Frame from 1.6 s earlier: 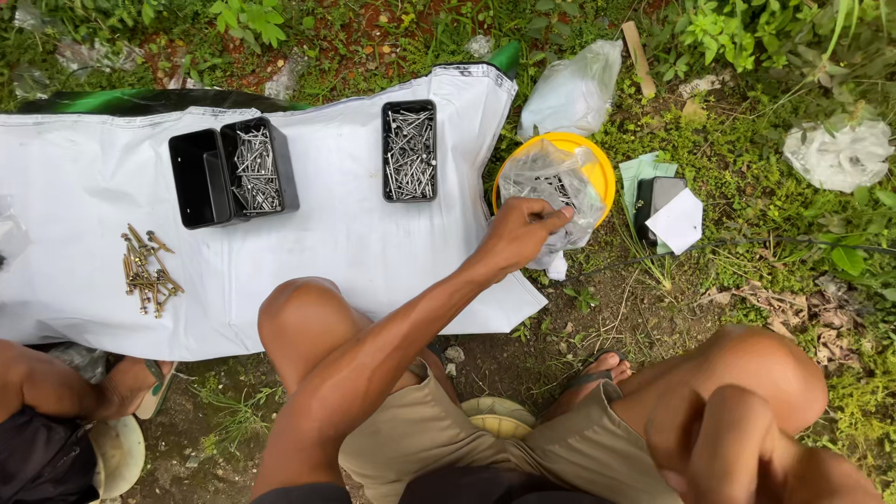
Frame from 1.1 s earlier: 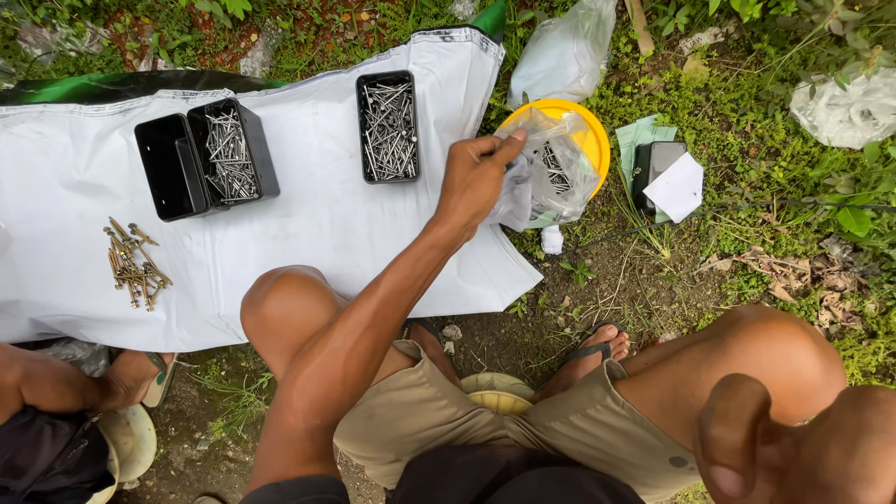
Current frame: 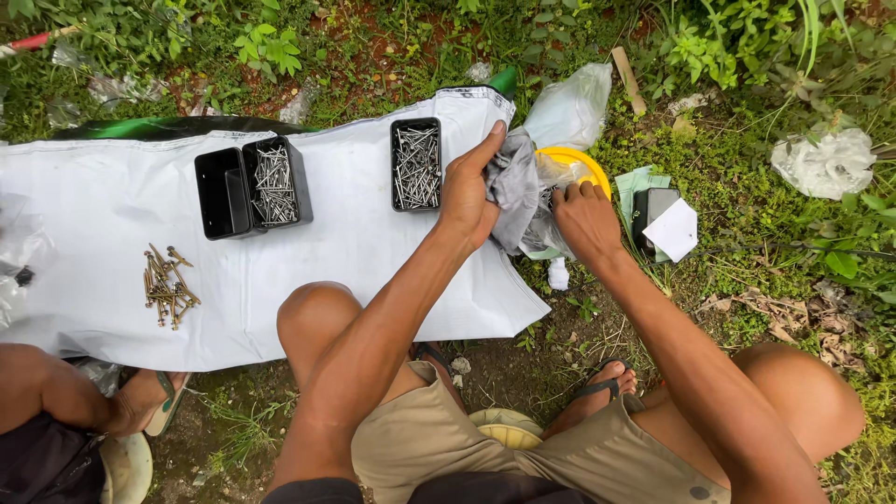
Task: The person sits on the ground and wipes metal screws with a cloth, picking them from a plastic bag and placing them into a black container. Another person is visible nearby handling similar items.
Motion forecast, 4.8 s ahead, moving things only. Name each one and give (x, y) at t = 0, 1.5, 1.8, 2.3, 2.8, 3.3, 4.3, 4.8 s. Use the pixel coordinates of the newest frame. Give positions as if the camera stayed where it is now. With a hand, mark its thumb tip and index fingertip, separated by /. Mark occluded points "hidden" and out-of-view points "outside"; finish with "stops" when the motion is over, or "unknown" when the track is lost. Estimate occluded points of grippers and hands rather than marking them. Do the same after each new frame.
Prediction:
gray cloth: (514, 189) (539, 206) (543, 219) (545, 220) (540, 216) (530, 197) (548, 223) (550, 229)
silver screw: hidden (565, 183) (559, 186) (559, 185) hidden hidden (633, 137) (588, 155)
left hand: (505, 125)/(517, 132) (562, 165)/(557, 157) (559, 167)/(552, 160) (555, 171)/(552, 170) (549, 167)/(547, 164) (528, 151)/(536, 154) (564, 182)/(567, 183) (566, 194)/(558, 189)
right hand: (568, 207)/(563, 203) (552, 189)/(575, 162) (546, 198)/(578, 172) (559, 195)/(586, 169) (555, 195)/(578, 172) (540, 184)/(546, 183) (643, 120)/(628, 127) (603, 132)/(592, 133)

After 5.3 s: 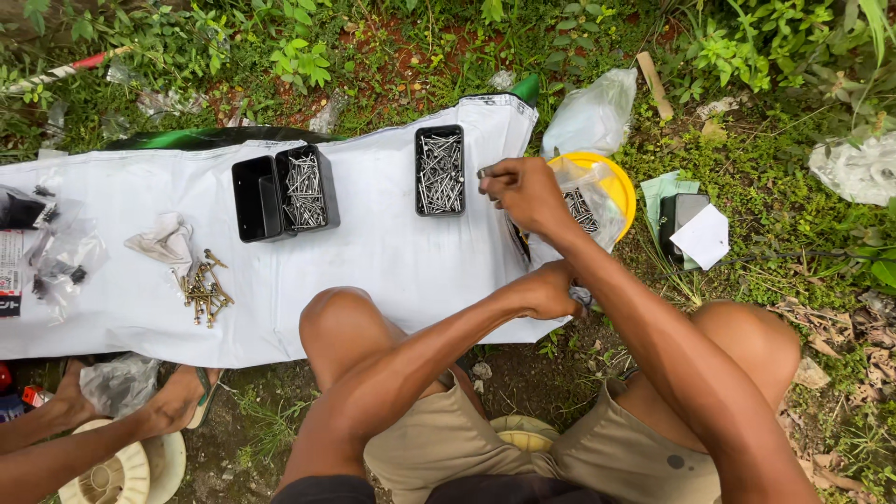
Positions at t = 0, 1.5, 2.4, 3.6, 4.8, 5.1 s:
gray cloth: (577, 293) (528, 187) (563, 212) (546, 194) (566, 212) (564, 216)
left hand: (593, 313)/(587, 288) (535, 148)/(535, 153) (574, 168)/(571, 161) (541, 146)/(550, 145) (578, 182)/(576, 175) (583, 184)/(577, 175)
right hand: (485, 184)/(484, 174) (598, 186)/(598, 178) (572, 180)/(575, 181) (549, 197)/(565, 201) (590, 163)/(589, 164) (599, 159)/(600, 173)

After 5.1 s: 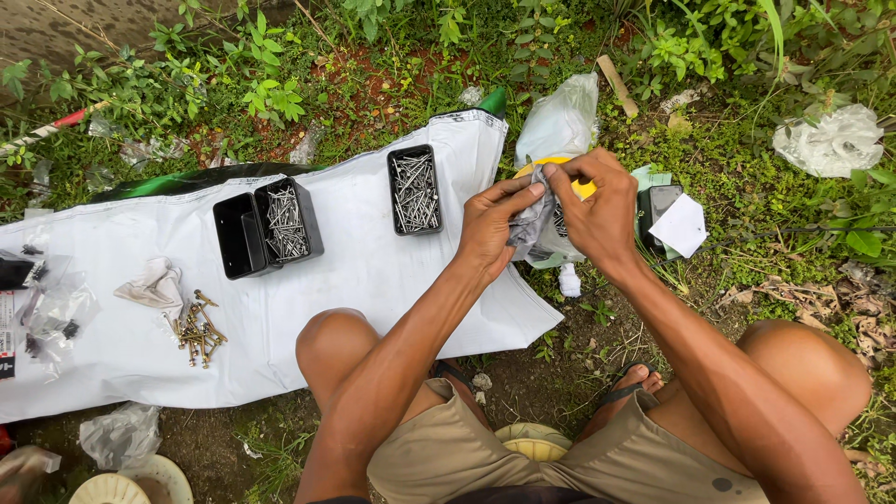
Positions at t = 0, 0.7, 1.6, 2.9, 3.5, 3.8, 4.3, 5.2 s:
gray cloth: (529, 221) (521, 229) (521, 237) (505, 209) (524, 232) (524, 236) (525, 238) (531, 240)
silver screw: hidden (553, 174) (491, 161) hidden hidden hidden hidden hidden
left hand: (542, 189)/(537, 181) (536, 190)/(532, 181) (540, 233)/(542, 234) (498, 168)/(508, 178) (542, 195)/(541, 188) (542, 193)/(542, 185) (546, 189)/(556, 187) (542, 184)/(548, 195)
right hand: (552, 165)/(555, 177) (571, 154)/(574, 166) (495, 163)/(491, 153) (574, 187)/(572, 181) (550, 195)/(548, 172) (553, 181)/(558, 157) (553, 192)/(556, 163) (560, 175)/(571, 154)

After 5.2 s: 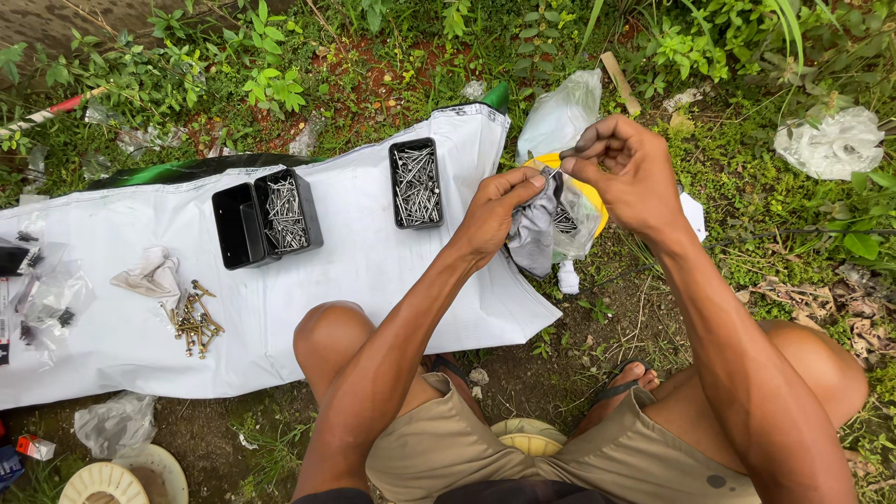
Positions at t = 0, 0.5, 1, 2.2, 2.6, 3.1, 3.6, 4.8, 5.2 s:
right hand: (562, 171)/(574, 150) (564, 172)/(576, 152) (582, 161)/(598, 142) (561, 153)/(557, 153) (548, 176)/(544, 172) (559, 158)/(555, 155) (567, 155)/(561, 152) (556, 168)/(555, 165) (564, 159)/(562, 156)

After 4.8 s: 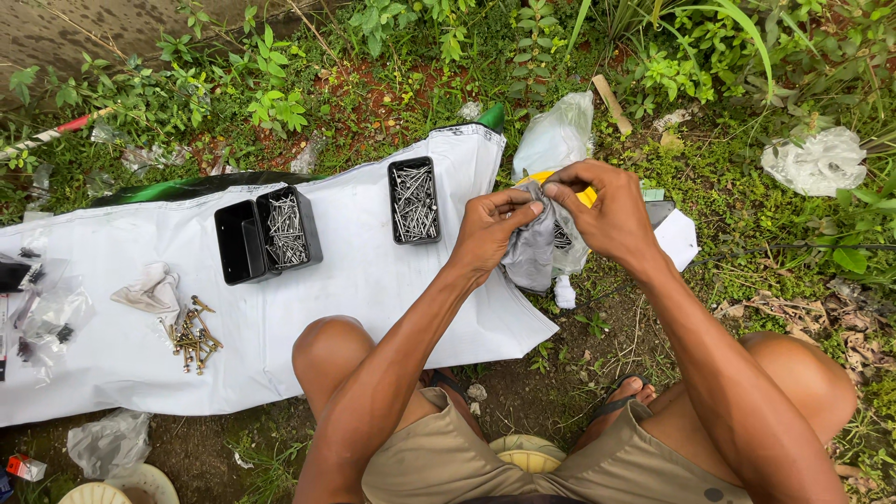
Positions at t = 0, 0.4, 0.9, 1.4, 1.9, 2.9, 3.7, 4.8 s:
gray cloth: (531, 244) (530, 246) (529, 246) (527, 247) (528, 243) (535, 287) (502, 245) (500, 227)
silver screw: hidden (552, 187) (547, 187) (566, 167) (545, 184) (446, 204) hidden hidden
left hand: (542, 204)/(540, 201) (544, 203)/(542, 199) (542, 200)/(539, 200) (535, 197)/(533, 198) (536, 203)/(530, 195) (536, 265)/(534, 263) (486, 200)/(492, 205) (480, 171)/(494, 186)
right hand: (547, 187)/(547, 183) (555, 178)/(553, 176) (555, 177)/(555, 176) (573, 163)/(572, 162) (552, 178)/(554, 179) (451, 207)/(448, 197) (565, 237)/(565, 235) (545, 253)/(543, 251)

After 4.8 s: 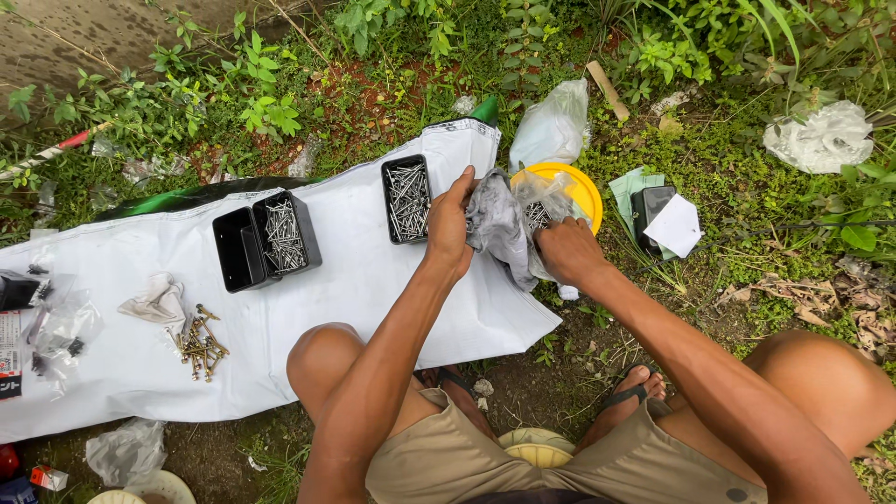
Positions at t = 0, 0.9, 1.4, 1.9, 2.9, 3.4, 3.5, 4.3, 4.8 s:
gray cloth: (496, 224) (513, 237) (518, 241) (518, 243) (526, 238) (526, 231) (531, 241) stops
silver screw: hidden (535, 199) (527, 208) (530, 208) (533, 185) (534, 173) (536, 173) (546, 178) (542, 178)
left hand: (472, 169)/(488, 183) (515, 191)/(520, 187) (526, 192)/(525, 186) (529, 194)/(522, 188) (536, 189)/(546, 208) (516, 189)/(523, 191) (526, 196)/(526, 191) stops
right hand: (545, 247)/(542, 245) (538, 197)/(545, 160) (524, 217)/(540, 171) (529, 219)/(544, 175) (536, 182)/(536, 184) (547, 166)/(546, 177) (534, 175)/(535, 184) (565, 157)/(564, 172) (534, 183)/(537, 186)

